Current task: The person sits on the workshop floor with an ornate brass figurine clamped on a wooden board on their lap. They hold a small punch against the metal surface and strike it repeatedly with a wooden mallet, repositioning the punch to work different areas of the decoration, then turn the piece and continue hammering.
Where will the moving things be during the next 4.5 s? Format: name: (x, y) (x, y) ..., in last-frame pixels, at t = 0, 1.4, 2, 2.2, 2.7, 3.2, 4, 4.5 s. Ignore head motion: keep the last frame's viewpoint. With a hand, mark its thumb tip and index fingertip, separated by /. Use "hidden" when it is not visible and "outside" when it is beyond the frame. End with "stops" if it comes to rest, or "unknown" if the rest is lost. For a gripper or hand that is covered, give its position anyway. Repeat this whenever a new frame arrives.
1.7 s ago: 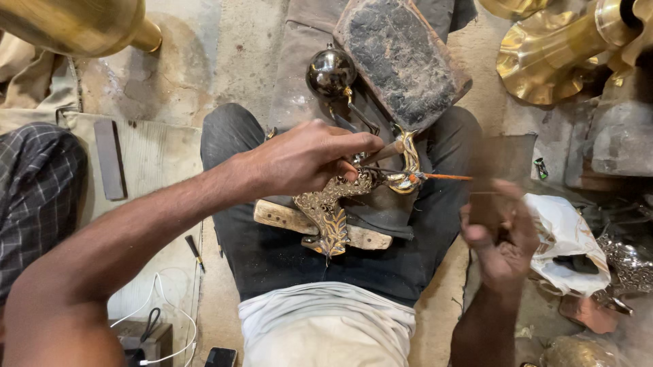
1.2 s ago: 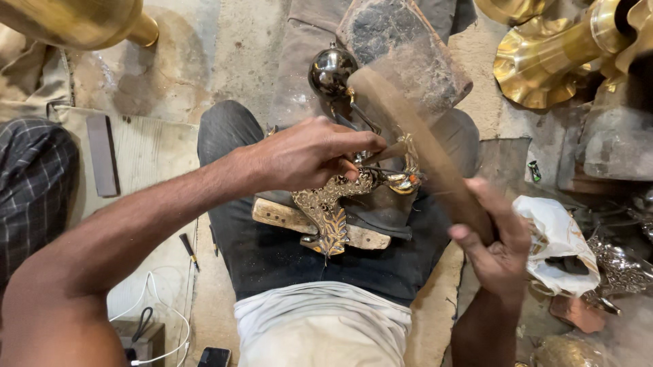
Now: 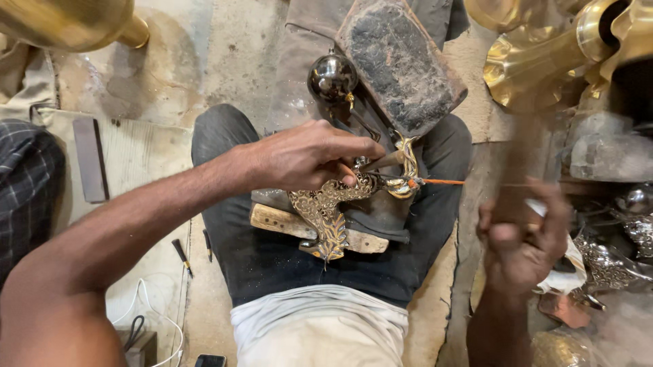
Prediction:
long wooden mallet stick: (520, 153) (426, 172) (508, 197) (506, 200) (560, 201) (566, 198) (470, 201) (469, 203)
small engraving punch: (382, 162) hidden (409, 177) (411, 178) (414, 174) (414, 177) (412, 181) (410, 181)
left hand: (354, 176)/(388, 153) (350, 174)/(367, 165) (373, 190)/(413, 169) (373, 190)/(412, 169) (379, 184)/(413, 164) (376, 186)/(411, 170) (374, 188)/(412, 173) (372, 189)/(408, 175)
right hand: (502, 227)/(531, 190) (455, 248)/(483, 209) (449, 224)/(478, 215) (453, 218)/(470, 219) (471, 206)/(492, 200) (467, 210)/(481, 208) (463, 212)/(476, 206) (472, 227)/(483, 219)

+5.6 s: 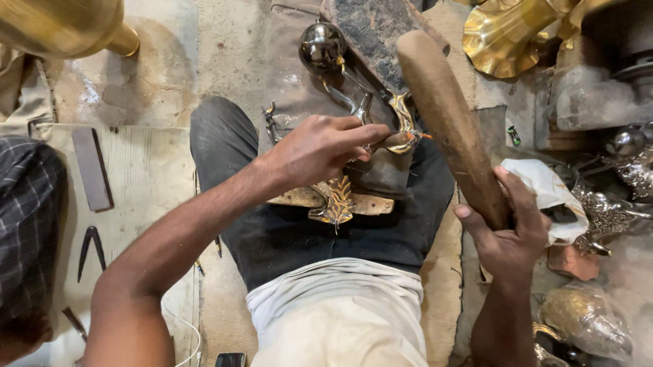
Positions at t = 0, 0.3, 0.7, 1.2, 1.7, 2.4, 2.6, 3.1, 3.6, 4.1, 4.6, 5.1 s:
long wooden mallet stick: (452, 127) (421, 134) (482, 117) (509, 111) (425, 136) (424, 125) (407, 118) (443, 87) (434, 86) (410, 92) (399, 101) (512, 84)
small engraving punch: (386, 143) (380, 142) (386, 139) (387, 139) (382, 142) (358, 131) (356, 133) (358, 125) (356, 129) (357, 128) stops
left hand: (357, 157)/(388, 130) (352, 153)/(393, 124) (360, 152)/(389, 126) (361, 153)/(391, 128) (368, 153)/(395, 128) (351, 147)/(357, 114) (338, 149)/(358, 112) (335, 145)/(358, 114) (335, 145)/(353, 116) (337, 146)/(356, 118) (331, 148)/(359, 116) (333, 149)/(359, 117)
right hand: (454, 209)/(500, 173) (439, 214)/(471, 173) (477, 207)/(514, 167) (485, 211)/(537, 169) (448, 220)/(476, 180) (449, 205)/(487, 160) (445, 193)/(477, 142) (467, 168)/(497, 115) (461, 169)/(486, 117) (464, 173)/(492, 112) (452, 178)/(472, 130) (479, 169)/(513, 114)

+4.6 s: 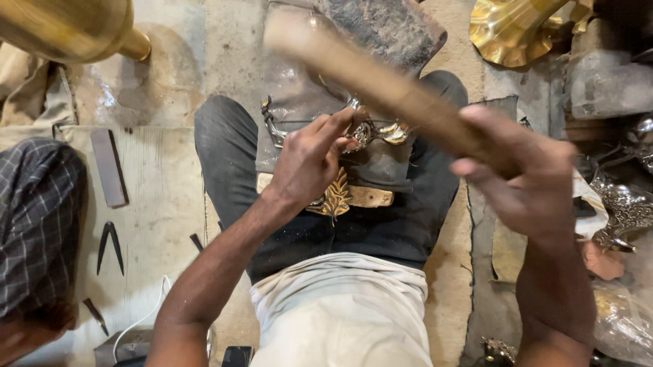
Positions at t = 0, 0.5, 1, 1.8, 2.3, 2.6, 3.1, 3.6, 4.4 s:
long wooden mallet stick: (393, 90) (507, 66) (404, 78) (394, 109) (393, 118) (401, 107) (477, 90) (415, 95) (526, 75)
small engraving punch: (356, 120) (359, 120) (360, 120) (359, 125) (358, 127) (366, 127) (364, 121) (365, 123) (390, 107)
left hand: (330, 141)/(355, 107) (332, 142)/(356, 108) (330, 144)/(360, 108) (330, 146)/(359, 110) (334, 149)/(362, 114) (331, 151)/(364, 116) (328, 146)/(359, 106) (330, 147)/(359, 112) (368, 127)/(392, 94)
right hand: (450, 168)/(469, 116) (476, 156)/(510, 98) (453, 157)/(478, 103) (440, 183)/(461, 134) (438, 194)/(464, 144) (442, 195)/(467, 145) (474, 183)/(517, 135) (445, 186)/(471, 140) (478, 134)/(511, 117)

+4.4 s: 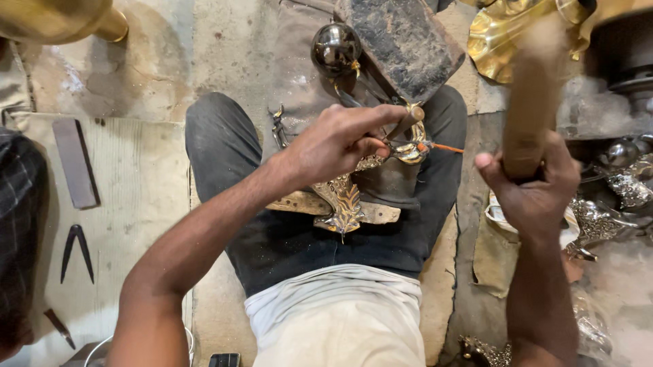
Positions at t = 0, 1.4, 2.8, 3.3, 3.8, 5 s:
long wooden mallet stick: (533, 102) (448, 104) (520, 77) (455, 115) (445, 117) (555, 114)
small engraving punch: (404, 124) (395, 130) (406, 129) (398, 135) (399, 137) (409, 133)
right hand: (482, 154)/(514, 140) (488, 110)/(497, 87) (484, 121)/(501, 108) (497, 132)/(505, 109) (497, 144)/(495, 122) (483, 157)/(499, 150)

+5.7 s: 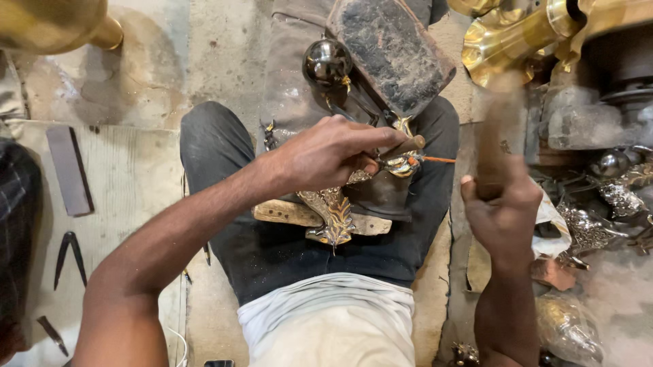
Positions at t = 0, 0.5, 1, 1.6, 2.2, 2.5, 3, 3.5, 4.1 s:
long wooden mallet stick: (498, 138) (469, 143) (451, 145) (496, 138) (530, 138) (450, 151) (432, 151) (443, 162) (428, 181)
small engraving punch: (402, 149) (376, 141) (370, 153) (379, 148) (385, 146) (387, 146) (352, 137) (378, 160) (388, 174)
left hand: (378, 166)/(409, 139) (363, 164)/(383, 129) (344, 157)/(379, 141) (346, 160)/(381, 138) (358, 157)/(389, 138) (359, 158)/(386, 136) (345, 168)/(355, 131) (359, 174)/(392, 155) (347, 166)/(395, 168)
right hand: (469, 176)/(490, 165) (425, 196)/(434, 195) (449, 223)/(499, 199) (488, 221)/(547, 174) (484, 215)/(550, 174) (457, 226)/(474, 182) (436, 228)/(473, 197) (420, 247)/(456, 221) (410, 259)/(450, 234)

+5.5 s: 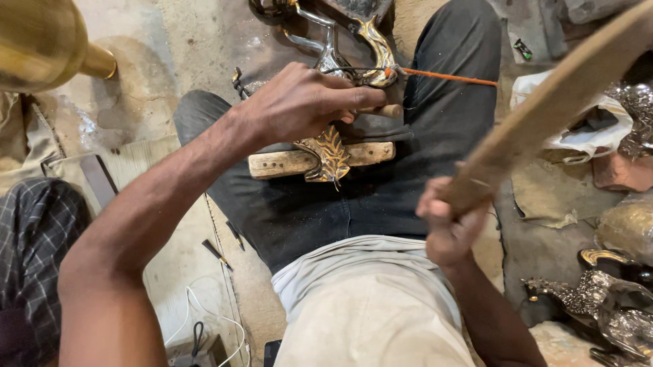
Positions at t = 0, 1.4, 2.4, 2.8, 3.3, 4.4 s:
long wooden mallet stick: (551, 107) (464, 100) (455, 116) (540, 160) (532, 163) (422, 115)
small engraving punch: (379, 110) (374, 85) (388, 105) (391, 107) (390, 109) (386, 106)
left hand: (338, 118)/(386, 94) (353, 101)/(383, 65) (354, 109)/(390, 95) (354, 109)/(391, 94) (349, 113)/(392, 94) (349, 104)/(396, 93)
right hand: (445, 207)/(471, 166) (438, 197)/(452, 170) (418, 198)/(431, 187) (418, 204)/(423, 208) (425, 207)/(425, 196) (405, 200)/(422, 191)

